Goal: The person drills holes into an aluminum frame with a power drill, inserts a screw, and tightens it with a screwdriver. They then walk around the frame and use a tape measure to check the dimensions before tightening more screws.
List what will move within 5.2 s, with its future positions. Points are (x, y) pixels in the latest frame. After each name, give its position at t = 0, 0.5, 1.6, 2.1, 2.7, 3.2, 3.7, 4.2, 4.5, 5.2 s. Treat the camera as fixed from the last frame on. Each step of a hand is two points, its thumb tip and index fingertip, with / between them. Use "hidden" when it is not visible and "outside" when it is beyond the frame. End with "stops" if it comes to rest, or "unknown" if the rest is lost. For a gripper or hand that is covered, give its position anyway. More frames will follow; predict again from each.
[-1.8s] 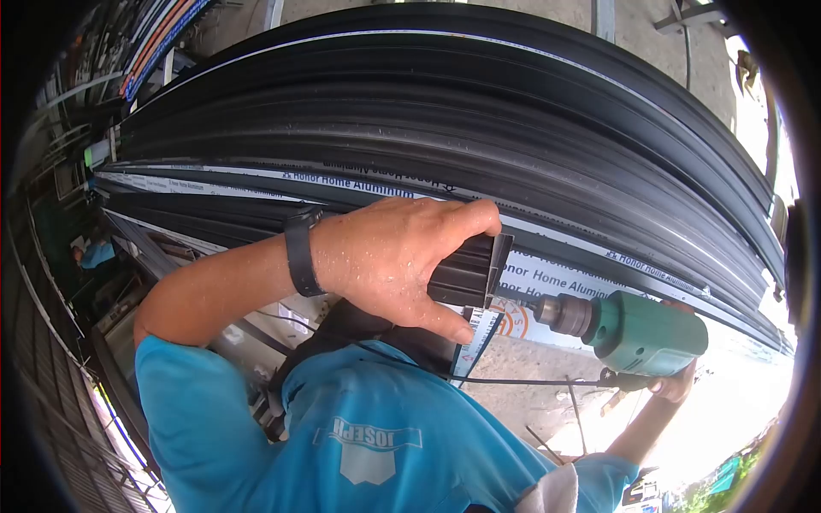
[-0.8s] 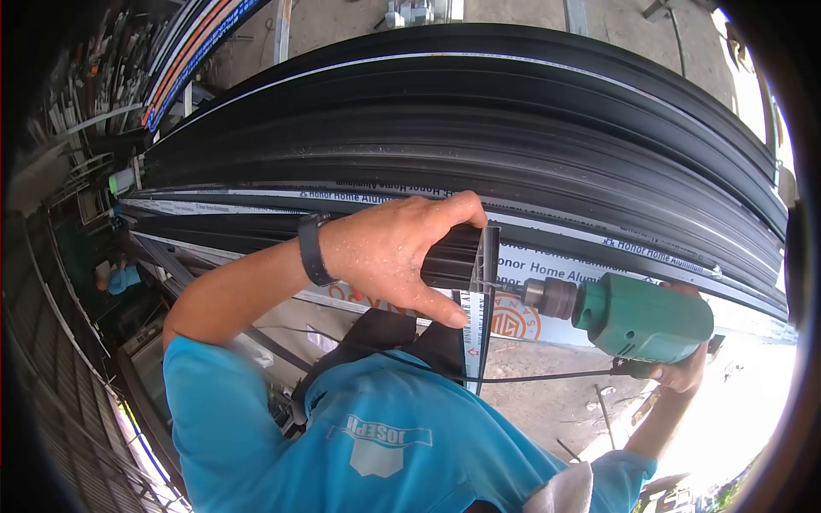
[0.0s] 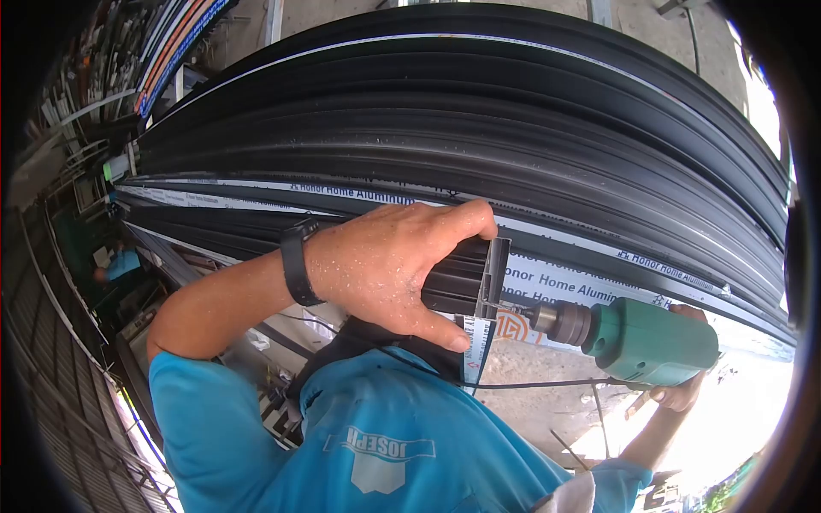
green power drill: (641, 341) (644, 343) (581, 359) (550, 358) (575, 365) (602, 357) (639, 350) (689, 311) (684, 270) (682, 247)
black aluminum frame: (462, 278) (468, 281) (458, 277) (455, 276) (457, 271) (445, 277) (451, 249) (516, 255) stops
left hand: (454, 342)/(489, 245) (455, 342)/(488, 246) (452, 340)/(491, 242) (455, 339)/(495, 242) (450, 339)/(486, 242) (437, 330)/(462, 238) (443, 301)/(459, 246) (513, 359)/(480, 292) (495, 347)/(476, 299) (491, 342)/(467, 289)
right hand: (655, 402)/(680, 315) (650, 379)/(683, 313) (594, 407)/(592, 353) (562, 398)/(539, 359) (582, 415)/(576, 359) (618, 404)/(618, 348) (656, 413)/(664, 335) (693, 375)/(698, 279) (663, 331)/(672, 221) (712, 329)/(688, 154)

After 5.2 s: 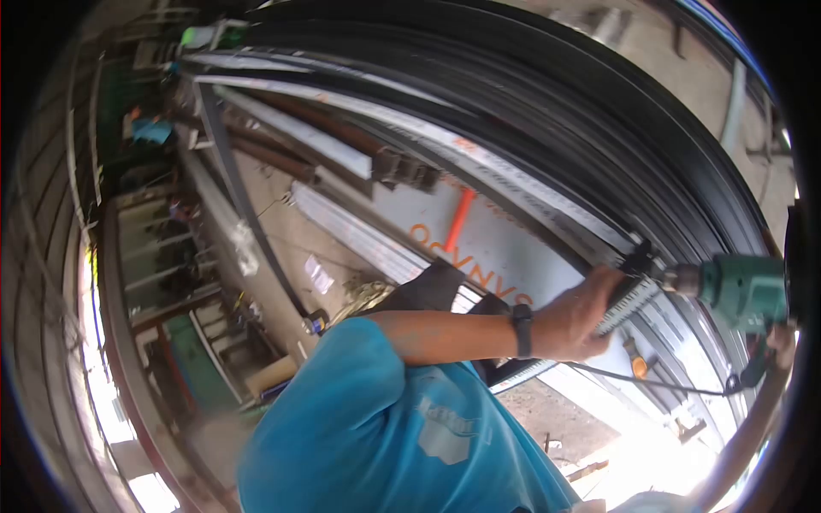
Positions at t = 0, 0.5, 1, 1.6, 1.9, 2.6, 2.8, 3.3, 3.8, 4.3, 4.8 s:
green power drill: (744, 292) (745, 259) (749, 251) (746, 293) (703, 344) (664, 425) (652, 433) (206, 143) (407, 22) (403, 35) (406, 32)
black aluminum frame: (629, 269) (609, 260) (605, 265) (601, 257) (601, 255) (620, 252) (638, 268) stops
left hand: (607, 327)/(621, 273) (608, 333)/(624, 277) (604, 337)/(618, 280) (610, 339)/(623, 285) (609, 340)/(623, 292) (614, 351)/(629, 277) (546, 440)/(601, 339) (225, 185)/(217, 106) (424, 31)/outside (427, 31)/(407, 12) (559, 209)/(596, 162)
right hand: (759, 326)/(754, 249) (777, 296)/(769, 224) (781, 318)/(781, 233) (754, 366)/(766, 305) (724, 384)/(728, 337) (654, 418)/(666, 374) (603, 429)/(643, 381) (327, 346)/(338, 291) (434, 424)/(488, 431) (611, 392)/(626, 390) (617, 365)/(627, 359)

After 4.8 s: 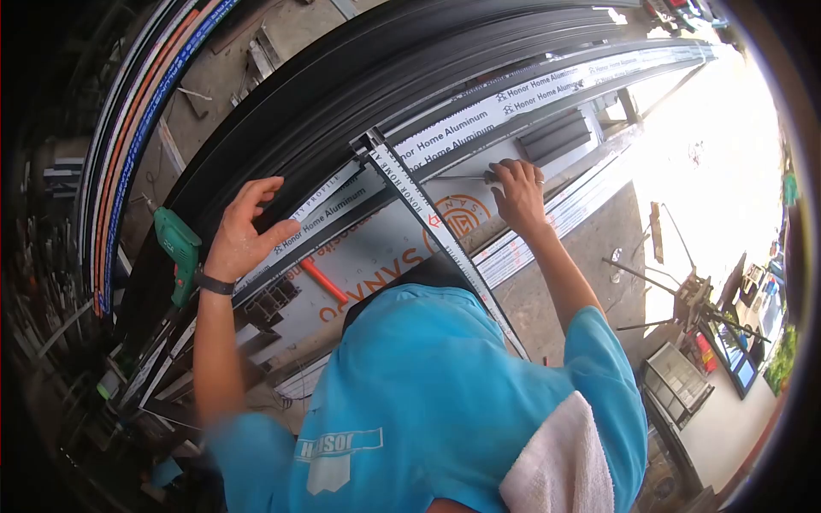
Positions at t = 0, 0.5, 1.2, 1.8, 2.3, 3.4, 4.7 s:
black aluminum frame: (367, 149) (357, 163) (355, 167) (347, 161) (351, 159) (352, 162) (371, 165)
small metal screw: hidden hidden hidden (401, 146) (384, 144) (376, 162) (379, 154)
left hand: (290, 222)/(274, 178) (329, 200)/(328, 159) (327, 207)/(329, 162) (351, 190)/(330, 137) (367, 180)/(346, 138) (366, 182)/(349, 140) (367, 183)/(351, 152)
right hand: (496, 187)/(492, 175) (457, 188)/(459, 186) (381, 186)/(365, 141) (409, 150)/(398, 138) (389, 139)/(384, 134) (384, 158)/(391, 151) (377, 139)/(387, 155)

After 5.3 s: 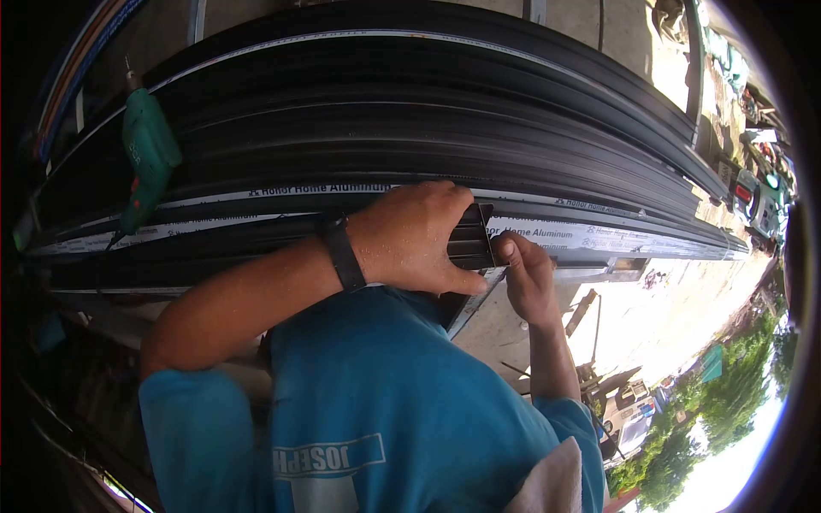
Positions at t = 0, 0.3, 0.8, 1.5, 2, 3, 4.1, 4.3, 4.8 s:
black aluminum frame: (471, 239) (472, 239) (472, 237) (502, 257) (506, 272) (508, 269) (467, 238) stops
yellow and black screwdriver: (553, 262) (553, 262) (553, 262) (541, 279) (591, 279) (592, 267) (609, 248) (609, 250) (605, 260)
left hand: (470, 283)/(458, 213) (475, 288)/(462, 214) (480, 287)/(484, 206) (508, 292)/(522, 233) (509, 265)/(506, 255) (511, 264)/(504, 253) (471, 295)/(459, 197) stops
right hand: (504, 240)/(493, 261) (508, 246)/(498, 262) (549, 246)/(518, 253) (550, 291)/(556, 277) (590, 291)/(610, 277) (591, 276)/(612, 259) (614, 262)/(629, 240) (616, 266)/(626, 244) (610, 282)/(626, 255)

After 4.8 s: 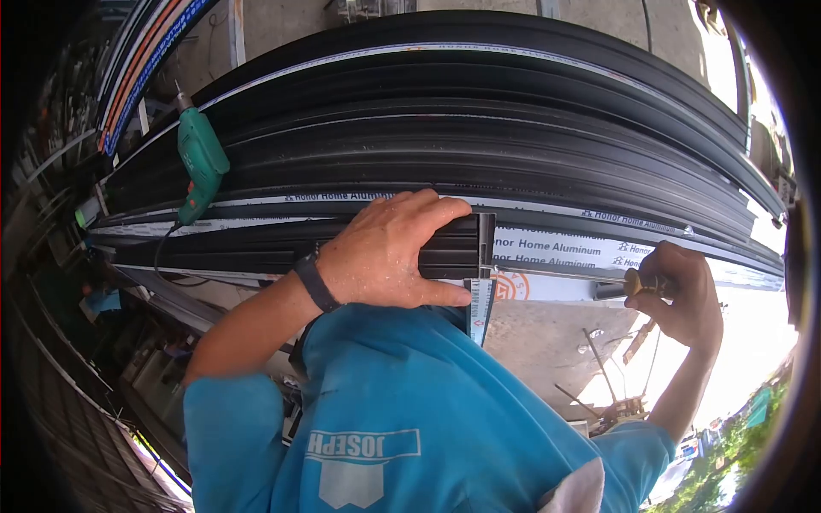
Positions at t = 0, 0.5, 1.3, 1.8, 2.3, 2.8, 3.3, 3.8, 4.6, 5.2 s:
black aluminum frame: (455, 248) (468, 259) (469, 257) (472, 261) (469, 256) (468, 249) stops
yellow and black screwdriver: (622, 282) (621, 297) (618, 286) (615, 297) (616, 298) (620, 291) (629, 280) (630, 300) (624, 299) (621, 302)
left hand: (456, 301)/(459, 211) (474, 303)/(495, 262) (477, 301)/(491, 217) (475, 298)/(485, 225) (472, 297)/(481, 213) (470, 308)/(483, 218) (473, 312)/(479, 220) (474, 311)/(480, 218) (471, 302)/(480, 215) (475, 308)/(487, 219)
right hand: (625, 309)/(650, 279) (625, 321)/(643, 296) (621, 297)/(643, 285) (616, 314)/(636, 301) (620, 311)/(638, 298) (620, 304)/(642, 290) (628, 294)/(647, 274) (629, 314)/(654, 303) (627, 317)/(649, 299) (618, 306)/(634, 298)

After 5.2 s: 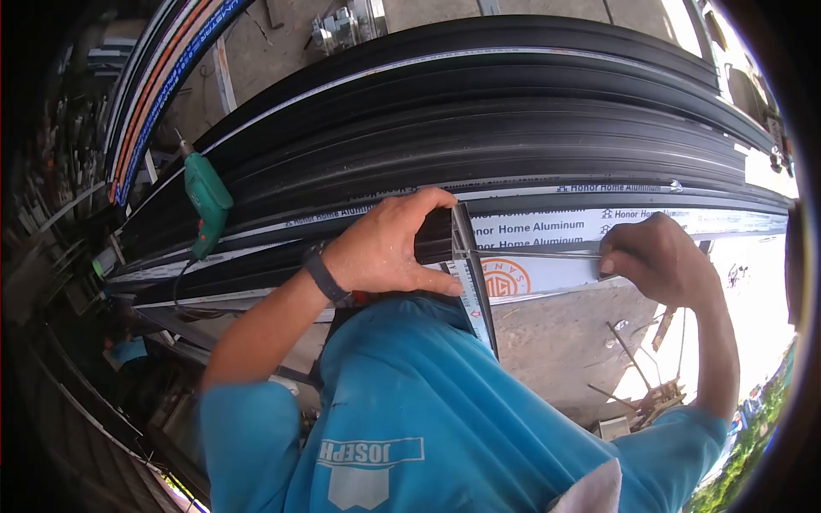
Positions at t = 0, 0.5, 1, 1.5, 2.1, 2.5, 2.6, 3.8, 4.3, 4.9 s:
left hand: (456, 290)/(454, 207) (455, 296)/(453, 208) (452, 289)/(448, 208) (442, 294)/(439, 209) stops
right hand: (599, 264)/(618, 255) (599, 271)/(611, 268) (603, 285)/(608, 268) (605, 279)/(608, 271) (608, 262)/(614, 243) (609, 257)/(615, 242) (614, 247)/(618, 227) (606, 258)/(611, 240) (611, 253)/(616, 230) (600, 273)/(605, 271)

